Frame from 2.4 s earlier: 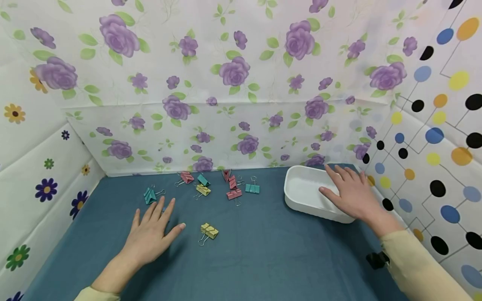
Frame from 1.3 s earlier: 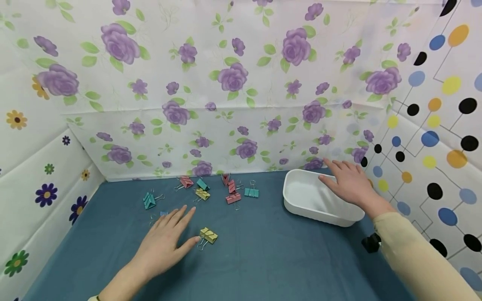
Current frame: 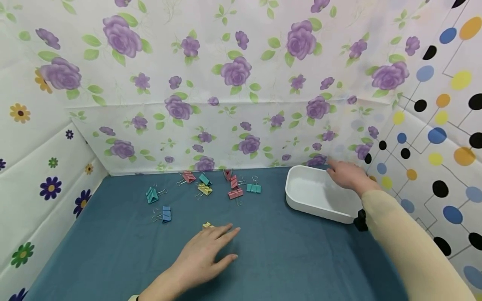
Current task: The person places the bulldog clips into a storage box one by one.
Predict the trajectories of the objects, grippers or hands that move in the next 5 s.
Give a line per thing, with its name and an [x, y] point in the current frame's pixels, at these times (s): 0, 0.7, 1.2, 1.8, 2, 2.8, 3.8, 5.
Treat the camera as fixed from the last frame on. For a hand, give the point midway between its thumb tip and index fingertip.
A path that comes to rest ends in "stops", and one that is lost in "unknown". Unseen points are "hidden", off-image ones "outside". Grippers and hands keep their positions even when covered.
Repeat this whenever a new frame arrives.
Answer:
white plastic storage box: [325, 195] [324, 195] [322, 198] [314, 202] [311, 202] [303, 209] [301, 215] [301, 215]
right hand: [321, 165] [323, 169] [326, 175] [323, 182] [322, 185] [318, 197] stops

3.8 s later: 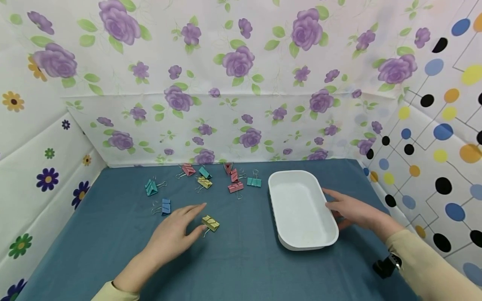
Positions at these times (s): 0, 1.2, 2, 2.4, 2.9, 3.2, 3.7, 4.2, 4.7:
yellow bulldog clip: [211, 223] [211, 223] [211, 223] [211, 224] [207, 227] [208, 222] [220, 216] [232, 209] [249, 204]
left hand: [206, 214] [201, 221] [201, 222] [200, 220] [200, 218] [202, 214] [212, 208] [224, 200] [240, 194]

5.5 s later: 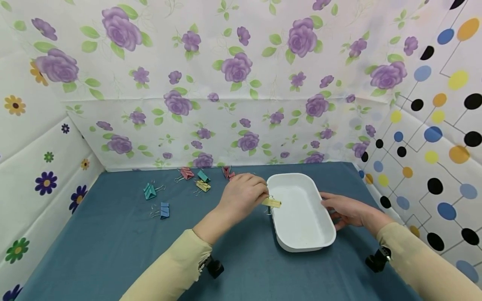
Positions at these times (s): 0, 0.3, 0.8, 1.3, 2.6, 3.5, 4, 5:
yellow bulldog clip: [272, 202] [280, 204] [293, 213] [294, 218] [285, 225] stops
left hand: [264, 192] [273, 194] [287, 203] [289, 206] [283, 193] [249, 188] [231, 185] [182, 185]

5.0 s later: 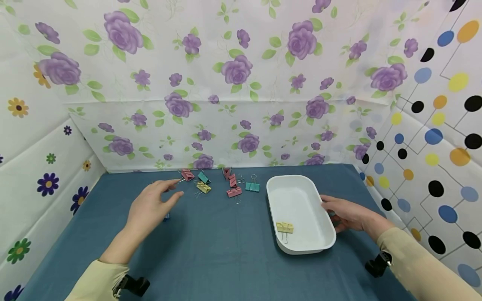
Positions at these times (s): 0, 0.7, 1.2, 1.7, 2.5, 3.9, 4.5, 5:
blue bulldog clip: [167, 217] [167, 217] [167, 217] [167, 217] [167, 217] [167, 212] [171, 205] [177, 201]
left hand: [182, 186] [154, 192] [150, 201] [152, 204] [153, 208] [153, 210] [158, 201] [164, 197]

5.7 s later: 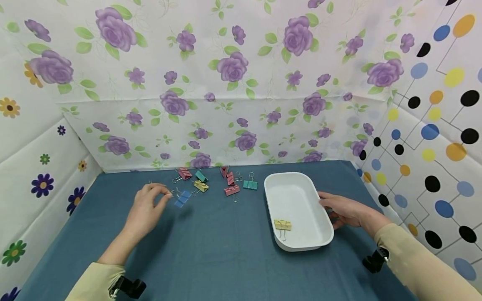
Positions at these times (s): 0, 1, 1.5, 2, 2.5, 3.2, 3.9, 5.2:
blue bulldog clip: [183, 199] [203, 194] [215, 193] [225, 191] [239, 190] [259, 194] [274, 198] [286, 203]
left hand: [171, 195] [192, 192] [204, 190] [214, 188] [228, 187] [247, 189] [263, 192] [276, 196]

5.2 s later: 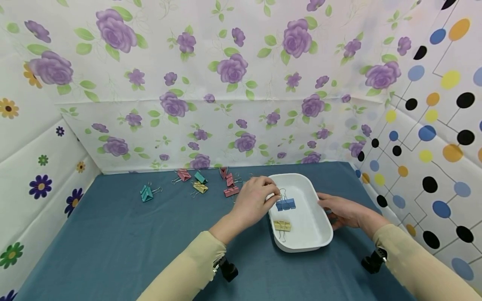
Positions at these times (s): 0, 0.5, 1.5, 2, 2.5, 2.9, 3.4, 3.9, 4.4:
left hand: [276, 197] [278, 199] [280, 200] [281, 192] [281, 189] [277, 187] [260, 182] [239, 180] [220, 180]

